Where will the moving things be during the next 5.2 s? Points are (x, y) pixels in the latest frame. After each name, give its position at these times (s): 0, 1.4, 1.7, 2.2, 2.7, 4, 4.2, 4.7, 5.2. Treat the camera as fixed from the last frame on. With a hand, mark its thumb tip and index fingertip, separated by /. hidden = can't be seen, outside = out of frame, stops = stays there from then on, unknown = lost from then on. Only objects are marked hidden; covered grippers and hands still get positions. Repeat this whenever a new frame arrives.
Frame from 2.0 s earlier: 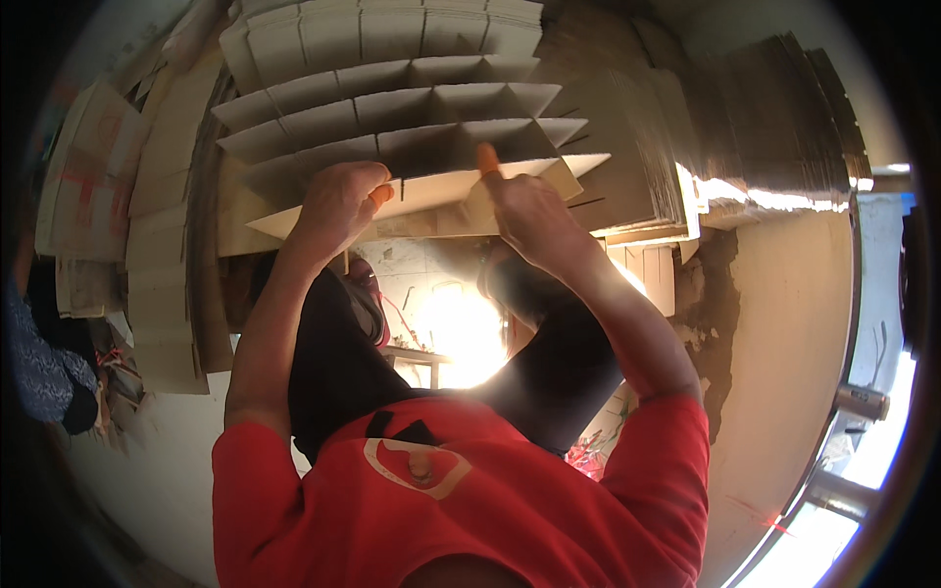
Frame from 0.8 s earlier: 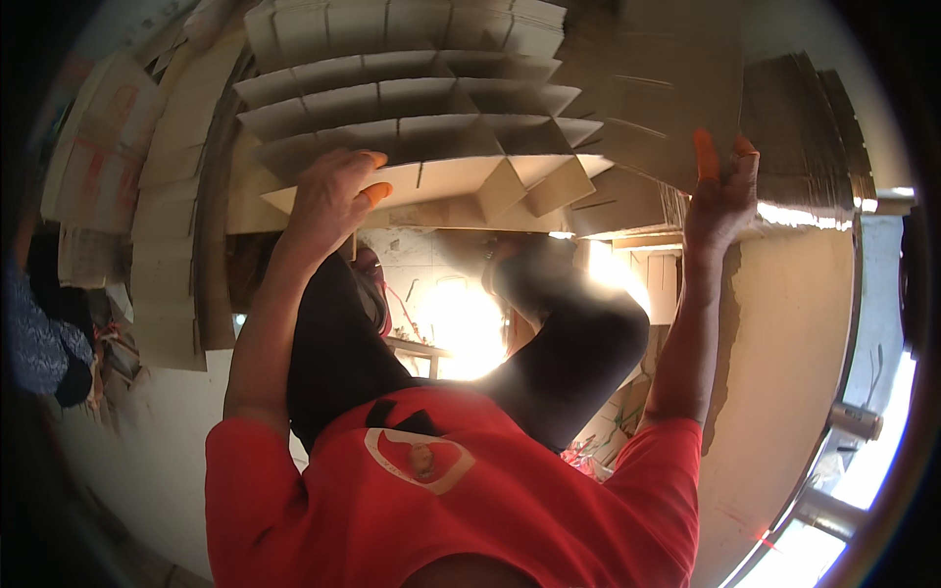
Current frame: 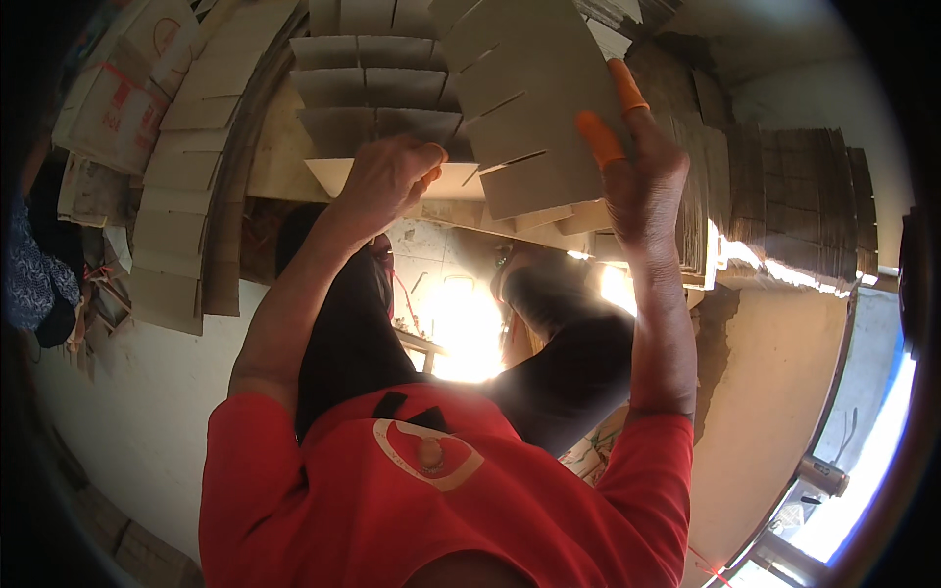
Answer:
cardboard divider grid: (434, 118) (425, 113) (431, 114) (467, 126) (496, 129) (373, 107) (364, 105) (361, 107) (453, 109)
short slotted cardboard strip: (529, 103) (501, 94) (476, 102) (457, 126) (468, 130) hidden hidden hidden hidden
short slotted cardboard strip: hidden hidden hidden hidden (655, 196) (451, 70) (437, 71) (412, 79) (383, 86)
left hand: (432, 171)/(437, 160) (433, 170)/(437, 158) (432, 168)/(438, 156) (432, 166)/(439, 155) (415, 167)/(424, 126) (375, 159)/(374, 151) (377, 158)/(375, 151) (377, 157)/(374, 151) (379, 154)/(383, 143)
right hand: (593, 120)/(612, 75) (548, 122)/(566, 66) (512, 129)/(518, 75) (491, 182)/(484, 138) (673, 206)/(700, 194) (501, 86)/(524, 13) (490, 83)/(514, 12) (461, 76)/(464, 13) (422, 122)/(411, 84)

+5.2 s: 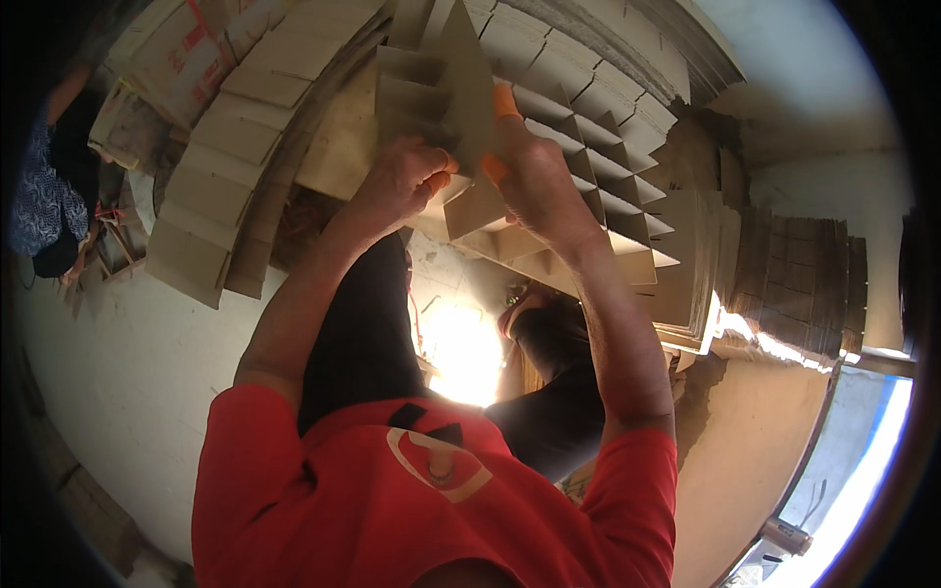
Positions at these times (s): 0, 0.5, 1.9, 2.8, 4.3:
cardboard divider grid: (522, 154) (531, 150) (520, 154) (265, 98) hidden
short slotted cardboard strip: hidden hidden hidden (662, 242) (701, 166)
left hand: (445, 178)/(452, 170) (441, 175)/(451, 164) (469, 147)/(509, 126) (274, 135)/(260, 122) (583, 122)/(595, 125)
right hand: (498, 161)/(495, 123) (488, 175)/(496, 133) (561, 204)/(562, 174) (680, 291)/(694, 290) (701, 216)/(735, 206)

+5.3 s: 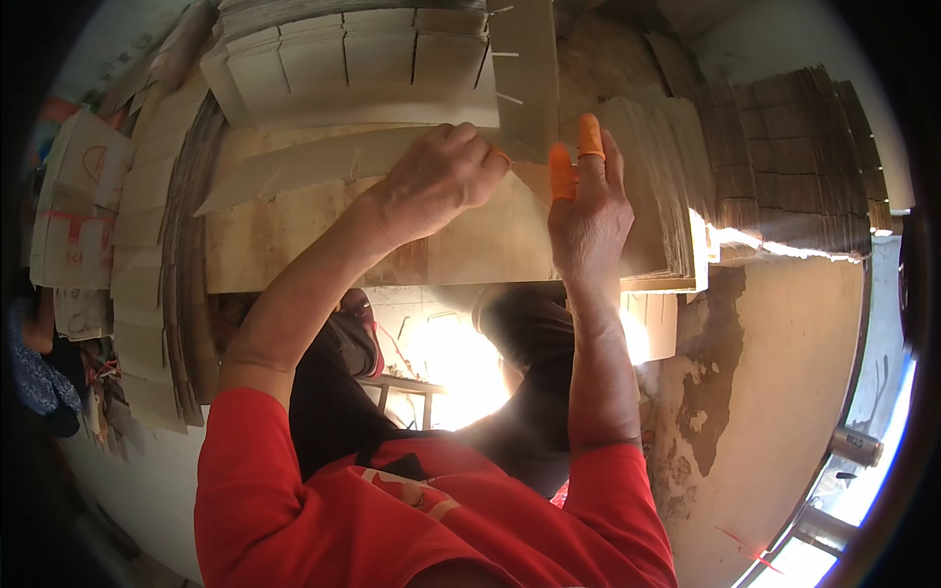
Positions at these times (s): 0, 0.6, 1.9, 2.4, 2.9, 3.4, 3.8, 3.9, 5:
short slotted cardboard strip: (526, 81) (569, 60) (562, 74) (559, 75) (548, 57) (551, 63) (549, 66) (547, 67) (543, 83)
long slotted cardboard strip: (397, 151) (429, 207) (433, 216) (443, 237) (430, 243) (438, 248) (438, 254) (438, 253) (437, 264)
long slotted cardboard strip: hidden (374, 67) (373, 120) (405, 132) (423, 185) (428, 197) (431, 204) (431, 205) (430, 218)
long slotted cardboard strip: hidden hidden hidden hidden (351, 68) (360, 74) (361, 86) (362, 92) (418, 163)
left hand: (473, 176)/(487, 169) (445, 79)/(441, 41) (463, 103)/(484, 97) (495, 156)/(506, 148) (446, 66)/(448, 25) (432, 48)/(446, 33) (446, 59)/(461, 53) (449, 61)/(464, 56) (442, 61)/(453, 25)
right hand: (563, 158)/(585, 127) (569, 150)/(600, 117) (574, 160)/(609, 112) (566, 166)/(594, 118) (556, 160)/(585, 123) (559, 165)/(586, 125) (568, 180)/(595, 135) (567, 181)/(594, 136) (565, 197)/(582, 146)

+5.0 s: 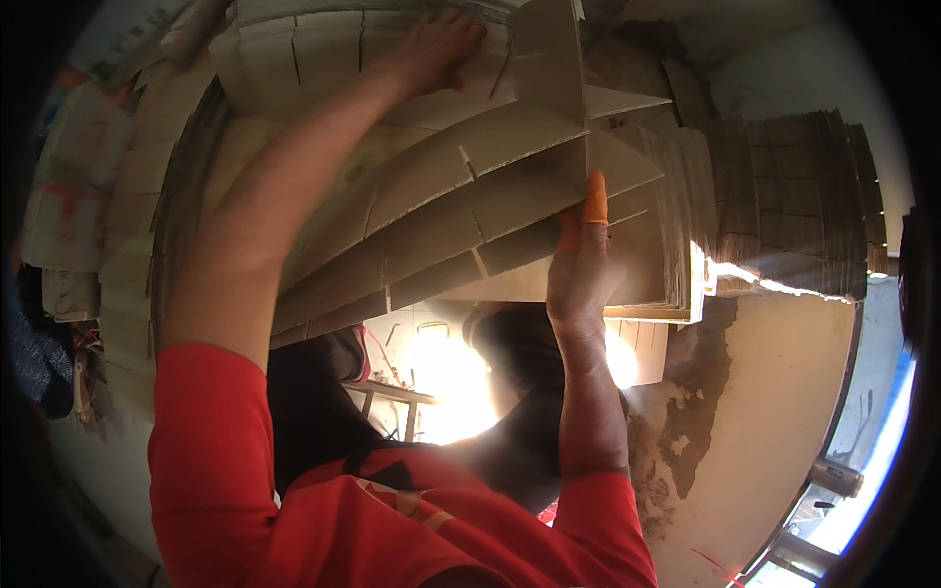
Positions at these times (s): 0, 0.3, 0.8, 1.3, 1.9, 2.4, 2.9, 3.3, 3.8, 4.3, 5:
short slotted cardboard strip: (559, 103) (562, 102) (562, 100) (560, 105) (542, 149) (526, 168) (539, 194) (537, 200) (527, 277) (545, 278) (539, 278)
long slotted cardboard strip: (437, 278) (438, 282) (438, 283) (437, 286) (430, 275) (424, 259) (419, 255) stops
long slotted cardboard strip: (434, 231) (435, 239) (434, 238) (432, 243) (430, 238) (421, 229) (421, 215) (415, 224) (418, 206) (407, 211) (408, 206)
long slotted cardboard strip: (426, 173) (427, 175) (426, 174) (425, 184) (423, 199) (407, 197) (407, 173) (396, 174) (389, 165) (376, 170) (370, 162)
long slotted cardboard strip: (360, 66) (361, 72) (360, 63) (366, 81) (370, 112) (383, 140) (391, 123) (380, 126) (370, 125) (355, 127) (344, 122)
short slotted cardboard strip: hidden hidden hidden hidden hidden hidden (618, 222) (627, 220) (613, 205) (530, 193) (506, 180)
left hand: (458, 69)/(474, 34) (455, 58)/(472, 40) (461, 47)/(475, 40) (454, 59)/(472, 52) (472, 99)/(475, 93) (428, 141)/(425, 104) (330, 165)/(323, 160) (335, 202)/(335, 171) (367, 256)/(362, 240) (374, 255)/(362, 247) (385, 260)/(371, 251)
right hand: (573, 222)/(597, 174) (574, 221)/(598, 178) (576, 225)/(601, 182) (575, 231)/(602, 185) (570, 258)/(583, 201) (565, 225)/(563, 188) (645, 265)/(673, 242) (667, 253)/(679, 256) (698, 232)/(701, 207) (623, 204)/(643, 148) (586, 223)/(619, 148)

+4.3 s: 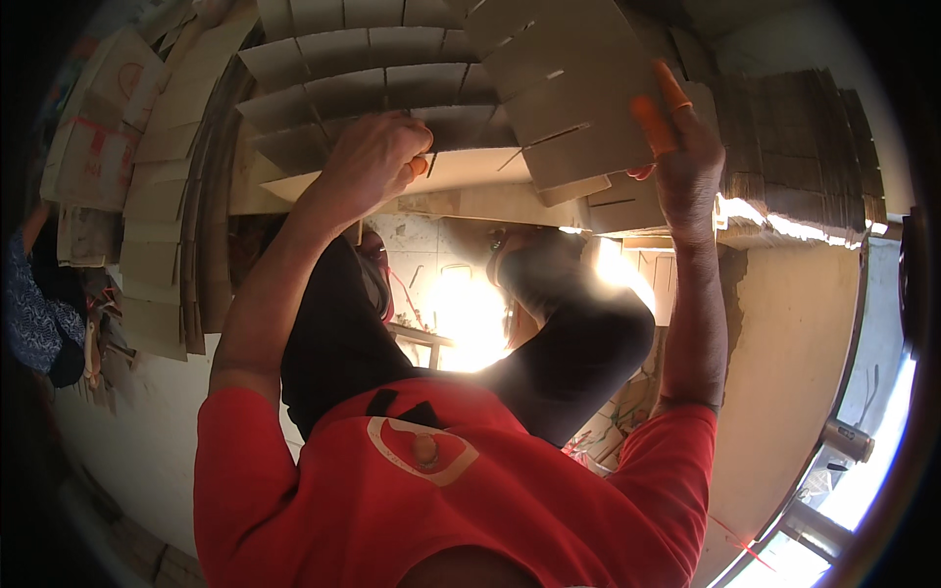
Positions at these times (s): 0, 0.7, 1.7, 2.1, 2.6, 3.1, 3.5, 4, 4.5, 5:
short slotted cardboard strip: (573, 188) (568, 190) (537, 72) (544, 86) (552, 96) (566, 115) (569, 122) (558, 197) stops
long slotted cardboard strip: (448, 168) (452, 168) (442, 173) (440, 178) (442, 183) (449, 174) (448, 174) (448, 174) (430, 178) (424, 176)
long slotted cardboard strip: (448, 126) (449, 124) (430, 132) (427, 139) (431, 146) (432, 131) (436, 129) (422, 132) (395, 128) (395, 134)
long slotted cardboard strip: (423, 88) (416, 84) (410, 92) (408, 97) (414, 101) (420, 91) (419, 89) (402, 93) (377, 90) (377, 98)
long slotted cardboard strip: (409, 49) (398, 45) (404, 50) (407, 57) (410, 65) (414, 54) (410, 52) (384, 62) (356, 63) (355, 66)
short slotted cardboard strip: (566, 88) (547, 76) (487, 83) (480, 81) (480, 98) (491, 114) (495, 117) (501, 191) (504, 201) (503, 201)
short slotted cardboard strip: hidden hidden hidden hidden hidden (638, 156) (639, 151) (586, 63) (459, 70) (435, 86)
left hand: (419, 162)/(409, 153) (428, 168)/(415, 159) (388, 39)/(398, 26) (389, 39)/(403, 31) (397, 50)/(406, 41) (333, 91)/(332, 41) (352, 179)/(357, 156) (381, 177)/(376, 152) (383, 174)/(386, 166) (389, 170)/(388, 158)
right hand: (639, 109)/(652, 68) (610, 124)/(633, 67) (539, 147)/(536, 86) (533, 153)/(529, 88) (520, 179)/(511, 129) (669, 191)/(699, 177) (676, 188)/(686, 191) (673, 124)/(693, 76) (541, 105)/(548, 38) (494, 111)/(490, 54)

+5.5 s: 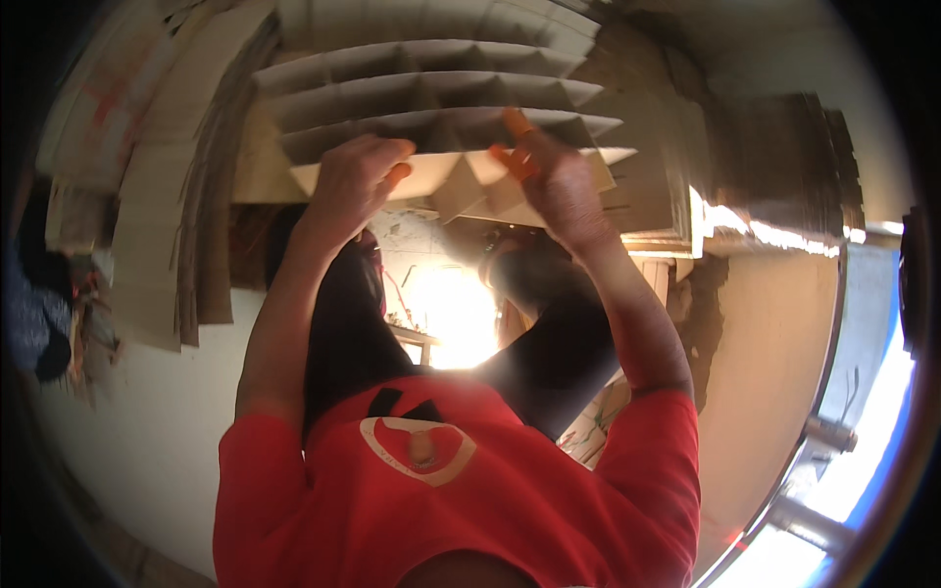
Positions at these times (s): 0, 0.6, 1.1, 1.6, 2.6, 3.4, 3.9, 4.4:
short slotted cardboard strip: (585, 132) (594, 140) (566, 199) (563, 166) (555, 102) (563, 99) stops
long slotted cardboard strip: (459, 169) (480, 168) (437, 173) (387, 181) (421, 179) (430, 178) (488, 164) (454, 159)
long slotted cardboard strip: (448, 129) (462, 121) (412, 131) (350, 132) (456, 85) (460, 89) (473, 121) (440, 120)
long slotted cardboard strip: (438, 91) (446, 84) (398, 94) (334, 99) (438, 58) (442, 58) (442, 86) (427, 82)
long slotted cardboard strip: (429, 57) (438, 53) (383, 59) (314, 69) (421, 45) (418, 44) (418, 51) (411, 49)
short slotted cardboard strip: (507, 184) (532, 133) (509, 207) (509, 193) (507, 100) (513, 95) (517, 102) (518, 102)
short slotted cardboard strip: (441, 132) (447, 133) (456, 192) (454, 203) (436, 204) (445, 146) (451, 111) (453, 111)
short slotted cardboard strip: hidden (636, 158) (531, 75) (390, 84) (350, 95) (351, 102) (355, 103) (373, 107)
left hand: (402, 169)/(406, 151) (352, 171)/(352, 140) (351, 177)/(351, 150) (352, 170)/(357, 159) (356, 159)/(358, 152) (360, 154)/(367, 140) (356, 159)/(365, 145) (366, 162)/(369, 153)
right hand: (512, 159)/(519, 116) (674, 193)/(684, 192) (618, 105)/(642, 59) (449, 83)/(462, 20) (399, 119)/(390, 101) (383, 127)/(375, 100) (400, 157)/(382, 114) (393, 201)/(414, 192)

